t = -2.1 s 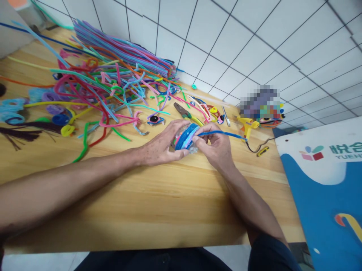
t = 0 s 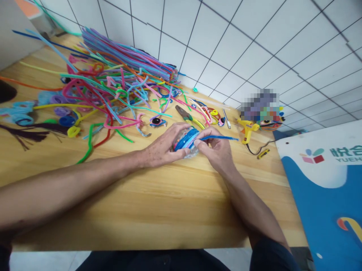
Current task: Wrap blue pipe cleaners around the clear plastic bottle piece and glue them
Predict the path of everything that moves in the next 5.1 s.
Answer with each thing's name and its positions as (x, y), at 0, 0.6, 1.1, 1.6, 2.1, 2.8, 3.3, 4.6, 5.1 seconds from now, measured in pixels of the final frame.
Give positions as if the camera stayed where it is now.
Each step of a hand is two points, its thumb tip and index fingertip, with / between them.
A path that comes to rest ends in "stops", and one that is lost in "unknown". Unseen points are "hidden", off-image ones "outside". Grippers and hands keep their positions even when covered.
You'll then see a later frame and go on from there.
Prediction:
blue pipe cleaner: (214, 136) (213, 137) (216, 136) (217, 141) (217, 136) (214, 139) (214, 133) (213, 128) (212, 128)
yellow hot glue gun: (248, 128) (248, 128) (248, 128) (248, 128) (248, 128) (248, 127) (253, 139) (223, 149) (222, 150)
right hand: (194, 141)/(197, 141) (195, 141)/(197, 141) (196, 141)/(198, 140) (197, 143)/(199, 143) (197, 142)/(199, 142) (242, 133)/(247, 134) (239, 144)/(235, 143) (216, 156)/(214, 156) (216, 155)/(215, 157)

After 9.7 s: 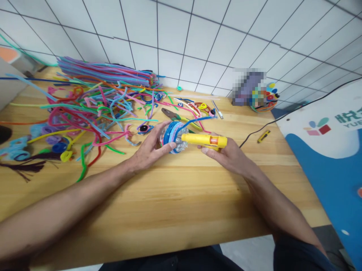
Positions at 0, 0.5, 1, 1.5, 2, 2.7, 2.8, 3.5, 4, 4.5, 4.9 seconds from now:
yellow hot glue gun: (205, 141) (207, 140) (206, 139) (207, 139) (210, 141) (211, 139) (211, 138) (212, 139) (212, 140) (212, 139) (207, 141)

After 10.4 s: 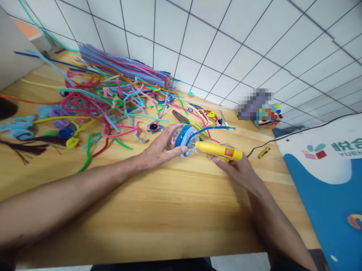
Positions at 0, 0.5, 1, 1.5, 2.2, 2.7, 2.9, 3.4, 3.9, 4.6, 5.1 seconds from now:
yellow hot glue gun: (219, 151) (220, 151) (219, 151) (218, 151) (250, 132) (244, 134) stops
right hand: (212, 158)/(212, 160) (212, 157)/(212, 158) (212, 157)/(212, 159) (210, 159)/(210, 157) (242, 134)/(242, 134) (246, 132)/(255, 125) (208, 141)/(211, 132) (189, 140)/(191, 139) stops

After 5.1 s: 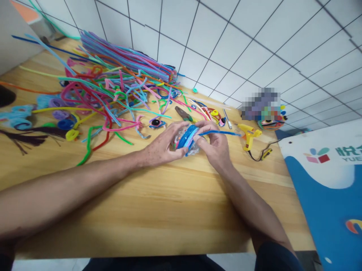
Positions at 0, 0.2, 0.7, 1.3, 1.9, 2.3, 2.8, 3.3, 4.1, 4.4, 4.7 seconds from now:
blue pipe cleaner: (215, 132) (215, 132) (216, 132) (219, 141) (217, 135) (215, 133) (215, 134) (214, 136) stops
right hand: (194, 136)/(197, 136) (194, 137)/(196, 137) (194, 137)/(196, 138) (194, 141)/(196, 142) (195, 138)/(198, 139) (193, 139)/(197, 138) (192, 139)/(197, 139) (192, 141)/(195, 141) (192, 143)/(190, 144) (193, 143)/(189, 148) (193, 142)/(195, 142)

